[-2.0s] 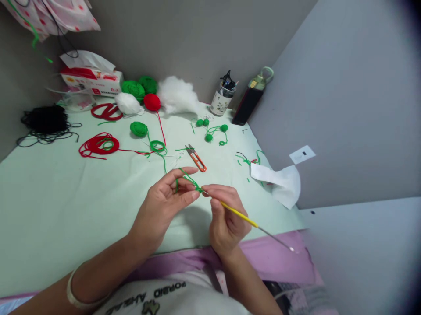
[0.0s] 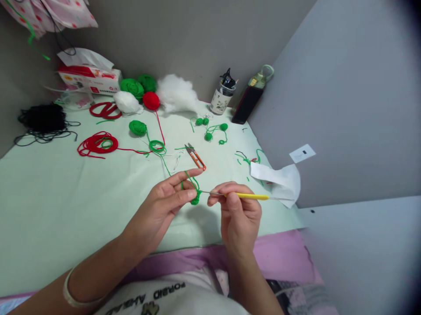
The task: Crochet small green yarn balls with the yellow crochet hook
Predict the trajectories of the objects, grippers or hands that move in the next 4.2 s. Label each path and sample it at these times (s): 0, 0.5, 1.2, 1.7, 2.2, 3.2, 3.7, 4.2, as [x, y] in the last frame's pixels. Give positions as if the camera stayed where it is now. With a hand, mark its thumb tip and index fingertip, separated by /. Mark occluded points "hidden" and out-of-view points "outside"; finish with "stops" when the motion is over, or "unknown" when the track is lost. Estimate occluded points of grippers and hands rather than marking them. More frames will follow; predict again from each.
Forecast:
yellow crochet hook: [249, 196] [245, 196] [241, 202] [229, 227] [247, 191] [244, 200] [243, 202] [225, 223]
small green crochet piece with yarn: [196, 198] [203, 199] [205, 199] [203, 205] [199, 198] [204, 193] [203, 191] [202, 189]
left hand: [200, 187]/[202, 169] [206, 192]/[206, 175] [208, 196]/[204, 171] [209, 194]/[208, 178] [202, 191]/[205, 178] [209, 197]/[205, 173] [207, 190]/[205, 174] [209, 193]/[204, 172]
right hand: [229, 191]/[220, 192] [224, 190]/[215, 189] [216, 194]/[208, 193] [208, 198]/[201, 191] [232, 188]/[224, 191] [220, 190]/[214, 189] [217, 194]/[211, 193] [208, 197]/[201, 191]

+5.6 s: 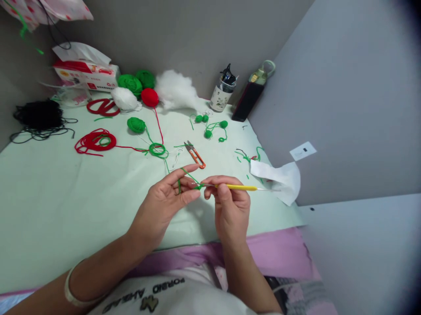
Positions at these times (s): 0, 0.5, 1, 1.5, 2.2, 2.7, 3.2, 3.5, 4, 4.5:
yellow crochet hook: [239, 187] [240, 192] [242, 181] [245, 212] [215, 233] [244, 197] [245, 190] [218, 227] [232, 212] [243, 180]
left hand: [203, 188]/[199, 165] [202, 189]/[201, 168] [200, 188]/[202, 171] [200, 190]/[200, 170] [201, 188]/[203, 173] [203, 187]/[205, 173] [199, 184]/[200, 170] [204, 187]/[203, 168] [203, 187]/[199, 165] [202, 189]/[205, 170]
right hand: [219, 183]/[211, 183] [217, 184]/[212, 183] [228, 180]/[217, 184] [214, 198]/[204, 195] [204, 200]/[194, 194] [213, 190]/[204, 186] [224, 184]/[215, 185] [204, 196]/[197, 186] [210, 190]/[202, 187] [228, 179]/[218, 183]

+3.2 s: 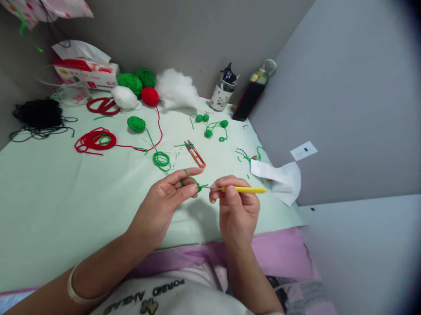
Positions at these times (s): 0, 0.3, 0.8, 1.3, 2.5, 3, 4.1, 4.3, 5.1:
yellow crochet hook: [247, 190] [219, 227] [233, 213] [245, 180] [226, 235] [246, 200] [247, 187] [236, 206] [248, 185]
left hand: [199, 183]/[201, 170] [205, 187]/[204, 168] [204, 187]/[200, 164] [203, 189]/[205, 170] [201, 185]/[205, 172] [206, 190]/[207, 175] [199, 183]/[199, 168] [205, 189]/[200, 166] [201, 187]/[205, 175]
right hand: [226, 184]/[217, 185] [205, 196]/[198, 186] [211, 190]/[203, 187] [229, 179]/[219, 183] [206, 200]/[196, 195] [214, 193]/[206, 188] [229, 182]/[220, 184] [210, 191]/[203, 186] [232, 184]/[220, 186]

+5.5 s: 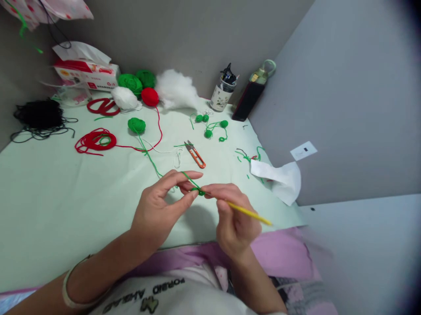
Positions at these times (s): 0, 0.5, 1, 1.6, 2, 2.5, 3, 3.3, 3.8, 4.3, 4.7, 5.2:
yellow crochet hook: [249, 213] [218, 250] [238, 231] [238, 224] [244, 200] [251, 200] [217, 230] [248, 188] [243, 190] [241, 185] [245, 186] [249, 187]
small green crochet piece with yarn: [201, 192] [196, 184] [197, 185] [200, 191] [204, 194] [196, 187] [200, 187] [198, 190] [205, 190] [205, 192] [199, 190] [198, 190]
left hand: [198, 189]/[201, 175] [198, 182]/[196, 163] [198, 184]/[196, 165] [200, 187]/[204, 173] [205, 195]/[207, 177] [198, 184]/[201, 173] [206, 186]/[206, 172] [201, 185]/[202, 171] [203, 189]/[205, 174] [202, 188]/[206, 175] [199, 185]/[204, 177] [199, 183]/[203, 178]
right hand: [219, 201]/[208, 196] [203, 207]/[190, 205] [209, 203]/[201, 199] [212, 201]/[202, 196] [218, 191]/[208, 190] [223, 192]/[215, 189] [206, 199]/[196, 193] [228, 186]/[218, 187] [222, 185]/[216, 183] [225, 183]/[218, 183] [227, 185]/[217, 188] [232, 185]/[221, 187]

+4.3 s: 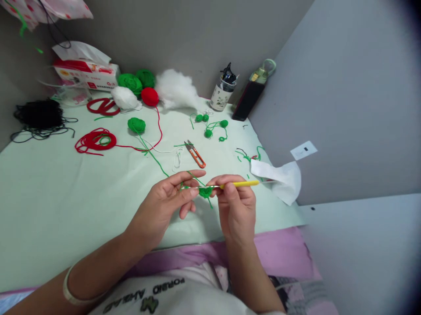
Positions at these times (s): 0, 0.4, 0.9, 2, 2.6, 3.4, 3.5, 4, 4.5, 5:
yellow crochet hook: [241, 184] [245, 185] [250, 186] [252, 205] [243, 207] [246, 185] [239, 196] [241, 190] [248, 185] [249, 195]
small green crochet piece with yarn: [205, 192] [199, 189] [198, 189] [196, 190] [197, 189] [199, 192] [203, 191] [202, 190] stops
left hand: [202, 187]/[206, 174] [199, 184]/[205, 177] [199, 182]/[203, 177] [200, 184]/[202, 170] [200, 184]/[205, 176] [203, 186]/[204, 172] [207, 188]/[203, 166] [201, 182]/[202, 168] [198, 180]/[202, 170] [198, 179]/[202, 170]
right hand: [226, 182]/[218, 183] [228, 184]/[218, 188] [233, 184]/[221, 186] [223, 196]/[214, 191] [216, 196]/[208, 189] [227, 184]/[218, 184] [215, 188]/[208, 185] [220, 185]/[215, 183] [232, 183]/[220, 184] [227, 191]/[216, 188]

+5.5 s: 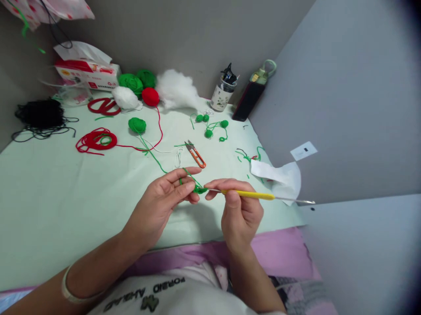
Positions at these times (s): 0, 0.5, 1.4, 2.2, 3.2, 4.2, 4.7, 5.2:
yellow crochet hook: [251, 194] [253, 205] [237, 230] [244, 195] [234, 215] [242, 180] [250, 186] [250, 218]
left hand: [199, 180]/[201, 171] [197, 183]/[199, 172] [203, 185]/[205, 170] [205, 189]/[208, 176] [206, 185]/[209, 176] [202, 184]/[205, 173] [201, 184]/[203, 173] [206, 189]/[203, 168]
right hand: [230, 190]/[217, 188] [226, 197]/[214, 193] [211, 203]/[204, 195] [218, 189]/[210, 186] [213, 194]/[206, 187] [228, 177]/[220, 180] [231, 185]/[220, 185] [221, 201]/[210, 195]

